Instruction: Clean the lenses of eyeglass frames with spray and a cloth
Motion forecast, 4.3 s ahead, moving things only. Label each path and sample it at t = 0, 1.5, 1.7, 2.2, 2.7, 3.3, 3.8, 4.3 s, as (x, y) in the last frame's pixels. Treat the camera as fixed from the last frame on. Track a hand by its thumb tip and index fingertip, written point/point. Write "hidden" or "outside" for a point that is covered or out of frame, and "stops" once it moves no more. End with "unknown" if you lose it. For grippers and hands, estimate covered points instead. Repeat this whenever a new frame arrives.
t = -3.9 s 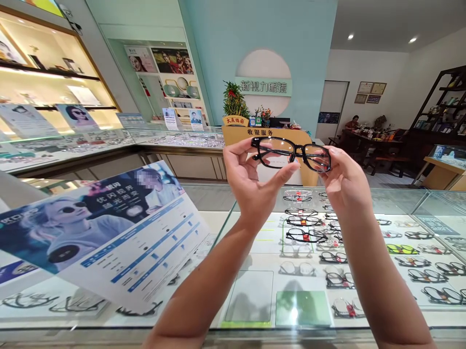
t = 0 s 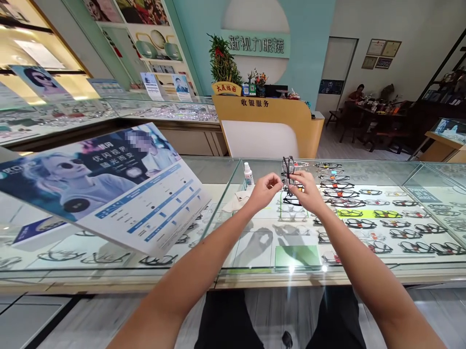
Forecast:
thin dark rectangular eyeglasses: (288, 173) (289, 178) (286, 181) (290, 179) (292, 177) (300, 171) (312, 162) (310, 168)
left hand: (283, 183)/(279, 185) (287, 184)/(285, 183) (287, 180)/(286, 185) (282, 178)/(278, 179) (267, 165)/(262, 172) (291, 190)/(290, 188) (284, 184)/(284, 177) unknown
right hand: (289, 184)/(285, 177) (291, 176)/(289, 180) (287, 179)/(288, 186) (292, 178)/(292, 182) (298, 174)/(299, 180) (305, 170)/(303, 175) (314, 165)/(311, 169) (312, 169)/(310, 170)

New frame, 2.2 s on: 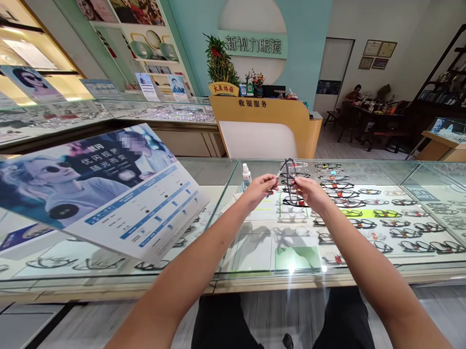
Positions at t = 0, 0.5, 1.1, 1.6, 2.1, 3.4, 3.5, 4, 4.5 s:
thin dark rectangular eyeglasses: (290, 180) (292, 178) (300, 172) (312, 163) (310, 169) (287, 190) (287, 190) (292, 182) (297, 179)
small white spray bottle: (246, 175) (246, 175) (246, 175) (246, 175) hidden (270, 184) (271, 184) (272, 187) (280, 193)
left hand: (282, 180)/(277, 181) (266, 166)/(261, 174) (291, 192)/(290, 189) (283, 185)/(283, 178) unknown
right hand: (292, 179)/(291, 183) (297, 176)/(299, 182) (304, 171)/(302, 177) (314, 166)/(311, 170) (312, 170)/(309, 171) (280, 189)/(285, 195) (279, 190)/(284, 195) (287, 183)/(290, 188) (293, 178)/(296, 184)

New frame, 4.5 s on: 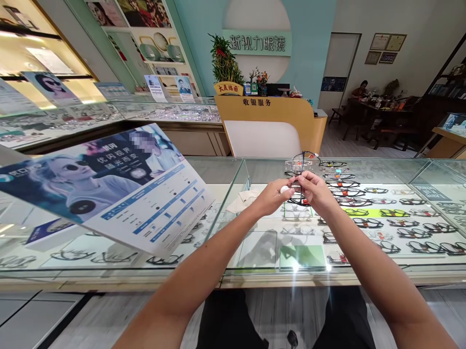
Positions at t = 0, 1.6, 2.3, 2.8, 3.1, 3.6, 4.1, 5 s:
thin dark rectangular eyeglasses: (302, 176) (307, 173) (307, 175) (304, 173) (304, 174) (305, 173) (308, 173) (313, 171)
small white spray bottle: (285, 191) hidden (245, 173) stops
beige cleaning cloth: (241, 202) (241, 202) (241, 202) (241, 202) (244, 201) (246, 196) (258, 170) (309, 194)
right hand: (298, 176)/(301, 182) (300, 173)/(304, 179) (300, 173)/(304, 178) (299, 174)/(303, 179) (298, 174)/(303, 179) (300, 173)/(304, 178) (304, 172)/(307, 177) (307, 171)/(309, 177)

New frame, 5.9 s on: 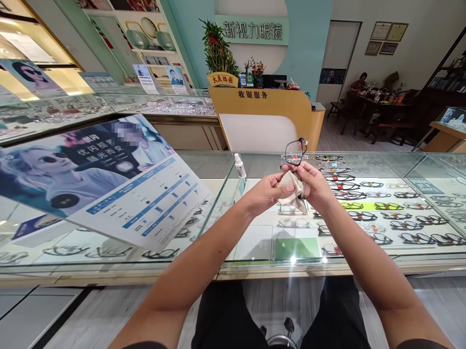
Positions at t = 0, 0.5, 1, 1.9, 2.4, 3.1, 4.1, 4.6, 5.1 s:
thin dark rectangular eyeglasses: (298, 165) (296, 165) (297, 165) (295, 167) (301, 165) (292, 172) (287, 179) (282, 187) (282, 190)
beige cleaning cloth: (291, 189) (292, 190) (291, 189) (285, 185) (282, 173) (276, 162) (277, 169) (272, 168) (272, 173)
left hand: (297, 188)/(297, 184) (300, 184)/(295, 193) (302, 184)/(298, 178) (291, 172)/(290, 179) (275, 155)/(288, 165) (262, 151)/(277, 151) (279, 164)/(281, 165) (276, 162)/(276, 169) (278, 164)/(276, 170)
right hand: (297, 167)/(298, 173) (296, 167)/(297, 174) (297, 166)/(296, 172) (293, 170)/(292, 174) (305, 161)/(302, 169) (285, 175)/(287, 181) (285, 176)/(284, 184) (279, 184)/(277, 189) (278, 184)/(274, 190)

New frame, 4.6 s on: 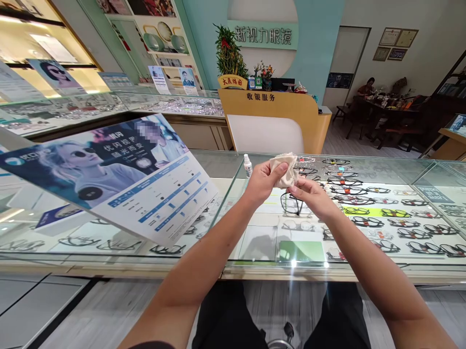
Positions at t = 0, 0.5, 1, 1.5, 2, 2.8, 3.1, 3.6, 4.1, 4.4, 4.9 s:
thin dark rectangular eyeglasses: (293, 189) (293, 192) (307, 171) (309, 170) (308, 177) (314, 170) (322, 72) (309, 69) (304, 84) (309, 86) (307, 88)
beige cleaning cloth: (285, 170) (284, 175) (267, 175) (260, 197) stops
left hand: (288, 164)/(286, 171) (291, 167)/(286, 173) (273, 161)/(269, 166) (274, 171)/(270, 174) (300, 188)/(287, 161) (307, 186)/(290, 153) (299, 119)/(237, 36) (294, 98)/(248, 41) (295, 102)/(260, 76) (301, 103)/(263, 80) (301, 108)/(269, 74)
right hand: (290, 186)/(287, 191) (290, 186)/(284, 191) (309, 167)/(306, 175) (314, 165)/(313, 174) (317, 178)/(317, 186) (338, 159)/(328, 168) (364, 121)/(410, 27) (337, 99)/(369, 48) (330, 105)/(342, 75) (337, 104)/(345, 79) (332, 108)/(334, 93)

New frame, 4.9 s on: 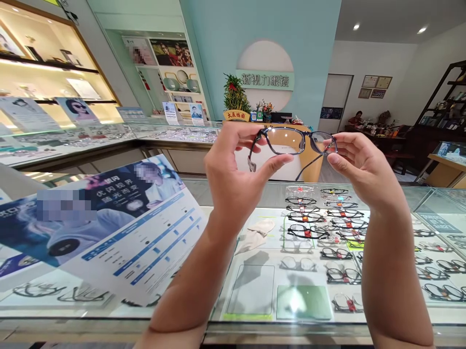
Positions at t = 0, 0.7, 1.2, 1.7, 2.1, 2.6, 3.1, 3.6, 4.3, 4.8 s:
thin dark rectangular eyeglasses: (302, 141) (301, 140) (309, 133) (304, 137) (297, 137) (292, 135) (287, 137) (287, 136) (288, 134) (291, 141)
left hand: (297, 161)/(267, 131) (294, 162)/(268, 128) (287, 148)/(270, 126) (288, 154)/(266, 123) (287, 153)/(264, 121) (284, 155)/(242, 116) (288, 149)/(246, 118) (287, 150)/(250, 113) (279, 148)/(254, 113) (287, 155)/(245, 122)
right hand: (326, 156)/(328, 140) (321, 157)/(327, 141) (326, 148)/(348, 125) (318, 152)/(344, 126) (310, 155)/(332, 121) (338, 137)/(325, 123) (319, 139)/(308, 140) (316, 141)/(304, 144) (334, 141)/(323, 118) (338, 134)/(323, 127)

